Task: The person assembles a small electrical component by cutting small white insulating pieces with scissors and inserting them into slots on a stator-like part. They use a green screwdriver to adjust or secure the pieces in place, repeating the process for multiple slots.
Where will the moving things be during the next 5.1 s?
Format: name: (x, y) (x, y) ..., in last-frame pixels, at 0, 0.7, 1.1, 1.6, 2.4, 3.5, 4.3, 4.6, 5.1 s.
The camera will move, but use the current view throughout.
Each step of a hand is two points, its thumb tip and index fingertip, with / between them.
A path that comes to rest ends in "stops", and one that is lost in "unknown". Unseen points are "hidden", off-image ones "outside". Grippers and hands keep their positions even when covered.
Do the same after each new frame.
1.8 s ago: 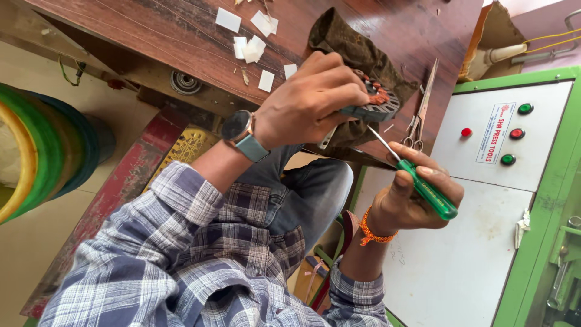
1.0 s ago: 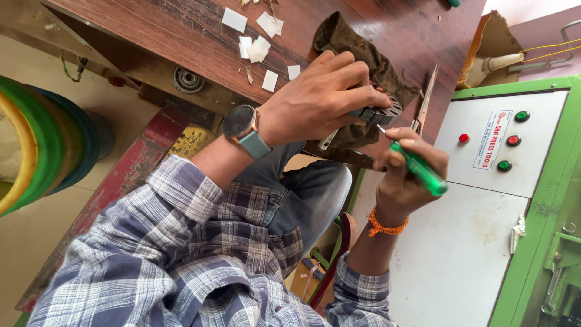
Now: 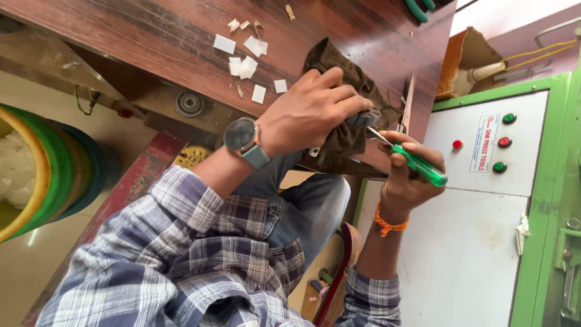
green-handled screwdriver: (410, 159) (446, 130) (442, 117) (438, 118) (438, 127) (426, 128) (368, 58) stops
stator with copper windings and shaft: (361, 116) (369, 94) (364, 93) (367, 99) (379, 100) (376, 100) (372, 95) (367, 104) (374, 105)
left hand: (340, 109)/(369, 101) (359, 100)/(371, 79) (354, 102)/(368, 78) (360, 107)/(369, 84) (362, 100)/(379, 83) (360, 107)/(379, 81) (356, 97)/(380, 84) (355, 114)/(380, 86) (358, 111)/(366, 86)
right hand: (397, 150)/(410, 142) (444, 123)/(445, 116) (438, 117)/(439, 108) (428, 114)/(431, 106) (424, 113)/(428, 116) (407, 121)/(418, 114) (404, 78)/(394, 80) (395, 130)/(406, 104) (375, 118)/(381, 83)

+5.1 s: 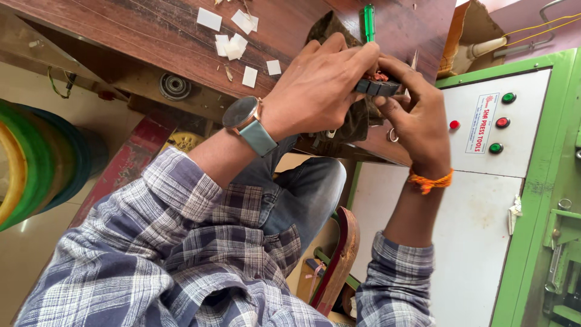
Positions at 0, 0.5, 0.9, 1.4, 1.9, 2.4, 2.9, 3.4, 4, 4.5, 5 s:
stator with copper windings and shaft: (372, 86) (378, 96) (377, 80) (335, 66) (319, 74) (368, 71) (368, 81) stops
steel scissors: (406, 86) (406, 86) (406, 86) (406, 86) (406, 86) (406, 86) (406, 86) (406, 86) (400, 111) (394, 194) (325, 211)
small white insulating piece: (250, 77) (250, 77) (250, 77) (250, 77) (250, 77) (279, 116) (305, 150) (298, 176) (313, 190) (349, 179) (339, 183)
left hand: (356, 94)/(365, 67) (351, 94)/(379, 68) (369, 105)/(375, 53) (227, 36)/(216, 17) (254, 81)/(254, 56) (255, 73)/(254, 53) (302, 150)/(303, 136) (294, 179)/(292, 171) (318, 191)/(318, 195) (346, 172)/(352, 169) (344, 175)/(337, 174)
right hand: (373, 101)/(381, 63) (372, 105)/(376, 73) (364, 87)/(387, 55) (396, 142)/(394, 138) (312, 82)/(338, 62) (359, 73)/(386, 61) (322, 150)/(318, 139) (298, 175)/(302, 174) (396, 135)/(411, 131) (361, 197)/(367, 180) (305, 265)/(292, 228)

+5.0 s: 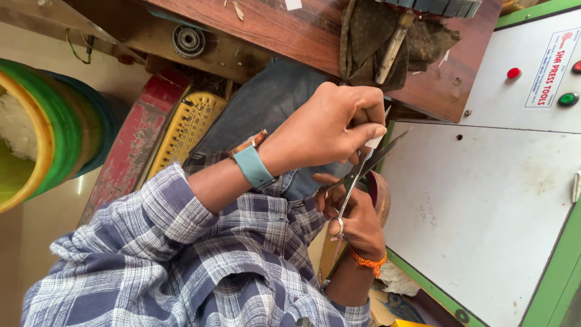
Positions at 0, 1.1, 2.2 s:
steel scissors: (361, 169) (439, 165) (422, 170)
left hand: (381, 129)/(372, 129) (358, 133)/(376, 124) (360, 167)/(364, 161)
right hand: (333, 230)/(319, 192) (391, 191)/(393, 154) (357, 164)/(381, 156)

